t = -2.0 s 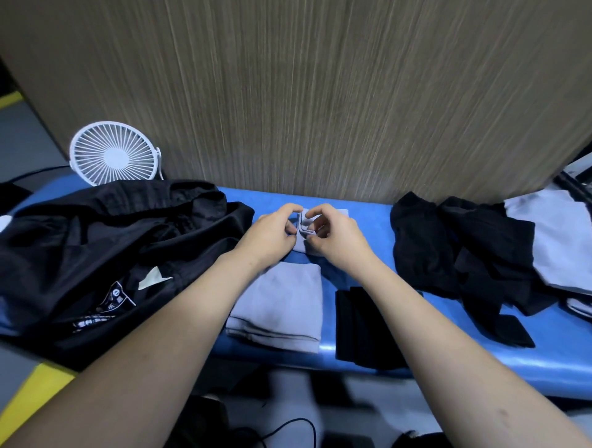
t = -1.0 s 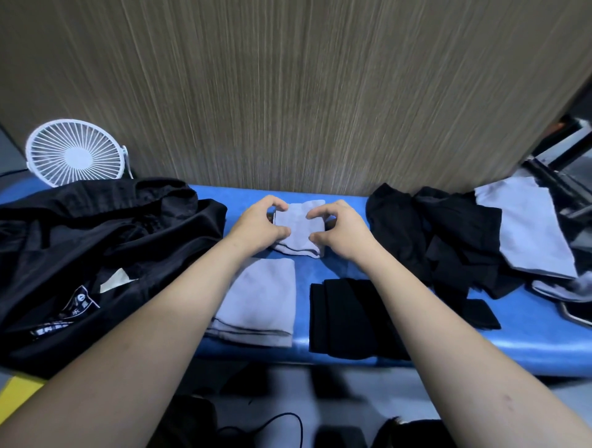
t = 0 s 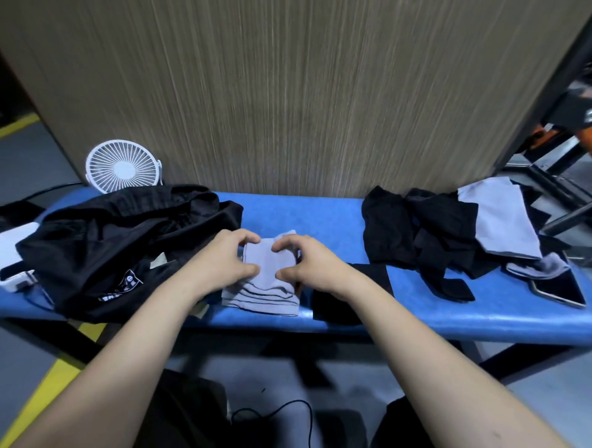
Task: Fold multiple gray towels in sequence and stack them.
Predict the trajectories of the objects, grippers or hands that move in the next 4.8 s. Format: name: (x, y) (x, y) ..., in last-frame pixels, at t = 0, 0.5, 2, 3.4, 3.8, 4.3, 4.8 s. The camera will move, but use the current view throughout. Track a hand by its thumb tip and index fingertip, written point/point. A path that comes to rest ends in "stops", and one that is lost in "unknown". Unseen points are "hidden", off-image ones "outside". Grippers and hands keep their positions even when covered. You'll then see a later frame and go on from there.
gray towel: (502, 217) (502, 217) (502, 217) (521, 227) (537, 237) (574, 221) (373, 174)
left hand: (257, 269)/(259, 241) (258, 278)/(261, 237) (432, 243)/(422, 222) (486, 259)/(490, 218) (482, 239)/(500, 220) (484, 199)/(509, 185) (327, 178)/(339, 162)
right hand: (279, 273)/(275, 249) (273, 276)/(274, 243) (465, 248)/(468, 231) (582, 260)/(567, 243) outside/(581, 245) outside (428, 229)/(420, 203)

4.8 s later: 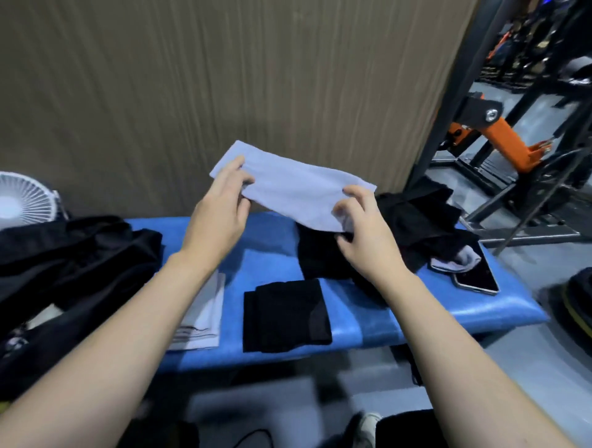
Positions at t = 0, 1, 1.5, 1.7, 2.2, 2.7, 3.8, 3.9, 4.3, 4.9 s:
gray towel: (294, 188) (242, 236) (240, 236) (240, 236) (242, 236) (238, 224) (242, 237) (242, 237) (239, 245) (244, 214)
left hand: (241, 198)/(251, 180) (211, 238)/(213, 232) (235, 254)/(238, 243) (234, 251)/(236, 242) (210, 247)/(211, 244) (206, 251)/(211, 246) (210, 245)/(212, 249) (214, 244)/(214, 247) (218, 247)/(220, 241) (226, 224)/(221, 213)
right hand: (351, 238)/(340, 214) (298, 241)/(280, 231) (292, 236)/(278, 217) (289, 242)/(274, 223) (269, 232)/(262, 221) (218, 253)/(211, 234) (256, 230)/(261, 213) (257, 235)/(257, 221) (250, 247)/(242, 231) (260, 223)/(242, 197)

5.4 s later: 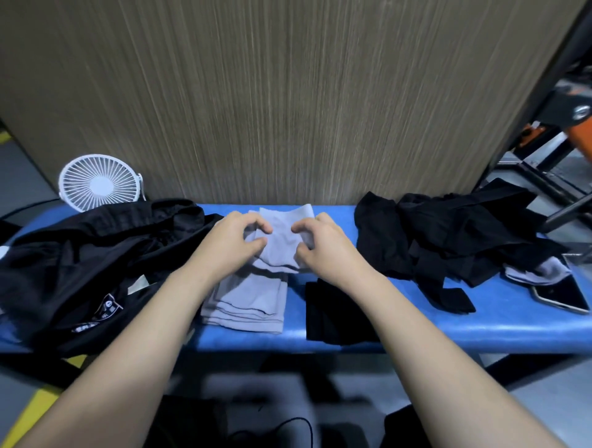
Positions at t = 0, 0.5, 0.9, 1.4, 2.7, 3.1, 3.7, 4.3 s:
gray towel: (282, 238) (249, 275) (254, 280) stops
gray towel: (539, 272) (539, 272) (539, 272) (539, 272) (539, 272) (575, 249) outside (461, 168)
left hand: (263, 239)/(270, 232) (223, 275)/(235, 265) (248, 277)/(248, 248) (250, 282)/(245, 258) (513, 290)/(512, 257) (545, 298)/(535, 243) outside (379, 176)/(390, 173)
right hand: (301, 242)/(293, 225) (266, 284)/(262, 259) (258, 291)/(260, 255) (255, 297)/(259, 253) (553, 273)/(551, 258) outside outside (573, 163)/(578, 160)

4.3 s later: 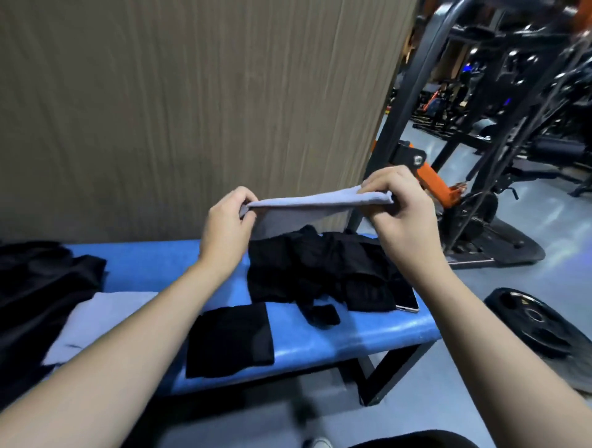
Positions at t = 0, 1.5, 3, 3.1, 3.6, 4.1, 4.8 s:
gray towel: (310, 205) (183, 271) (198, 274) (194, 274) (171, 271) (170, 261) (172, 268)
left hand: (245, 213)/(252, 211) (142, 278)/(151, 255) (147, 278)/(155, 265) (147, 278)/(155, 266) (146, 277)/(156, 266) (141, 269)/(147, 263) (156, 275)/(155, 258)
right hand: (363, 204)/(363, 203) (197, 274)/(205, 249) (243, 260)/(234, 256) (233, 259)/(227, 254) (184, 261)/(171, 245) (142, 270)/(150, 253) (188, 274)/(188, 252)

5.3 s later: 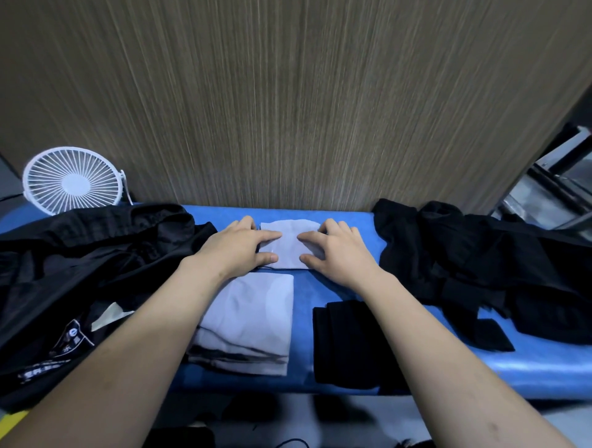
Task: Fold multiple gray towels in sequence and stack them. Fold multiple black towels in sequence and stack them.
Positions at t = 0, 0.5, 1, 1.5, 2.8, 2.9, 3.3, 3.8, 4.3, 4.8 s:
gray towel: (290, 244) (288, 237) (261, 266) (245, 297) (205, 302) (202, 303) (225, 298) stops
stack of folded gray towels: (240, 363) (240, 363) (240, 363) (240, 363) (196, 351) (193, 353) (218, 349) stops
left hand: (278, 250)/(280, 225) (274, 246)/(284, 223) (226, 276)/(242, 254) (204, 308)/(225, 282) (197, 336)/(202, 270) (197, 335)/(200, 269) (247, 317)/(243, 266) (392, 356)/(380, 295) (440, 336)/(434, 296) (487, 319)/(478, 282)
right hand: (301, 254)/(300, 232) (308, 247)/(299, 228) (280, 292)/(282, 262) (268, 316)/(272, 283) (197, 350)/(218, 280) (195, 351)/(215, 280) (235, 360)/(251, 281) (383, 378)/(393, 307) (477, 361)/(479, 312) (535, 336)/(540, 302)

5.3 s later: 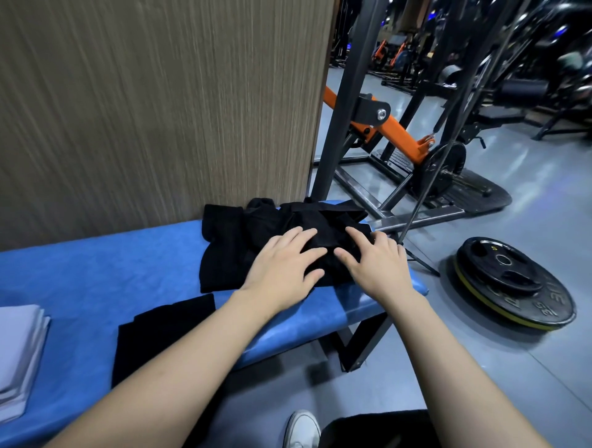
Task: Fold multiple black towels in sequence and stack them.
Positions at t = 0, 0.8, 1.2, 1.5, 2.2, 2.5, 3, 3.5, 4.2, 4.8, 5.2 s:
black towel: (326, 222) (352, 221) (324, 191) (188, 222) (121, 264) (129, 262) (124, 265) (154, 263) (110, 264) (131, 267) (133, 267)
left hand: (321, 268)/(324, 243) (317, 243)/(322, 215) (249, 182)/(272, 169) (87, 234)/(123, 221) (60, 281)/(81, 274) (84, 277)/(94, 259) (74, 283)/(83, 271) (97, 279)/(106, 268) (100, 293)/(111, 280) (80, 293)/(114, 263) (96, 286)/(118, 264)
right hand: (338, 247)/(351, 227) (396, 223)/(389, 221) (369, 212)/(364, 209) (270, 227)/(256, 225) (209, 258)/(190, 257) (174, 265)/(178, 243) (186, 259)/(166, 247) (223, 248)/(206, 233) (104, 277)/(118, 256) (160, 254)/(157, 242) (156, 271)/(146, 254)

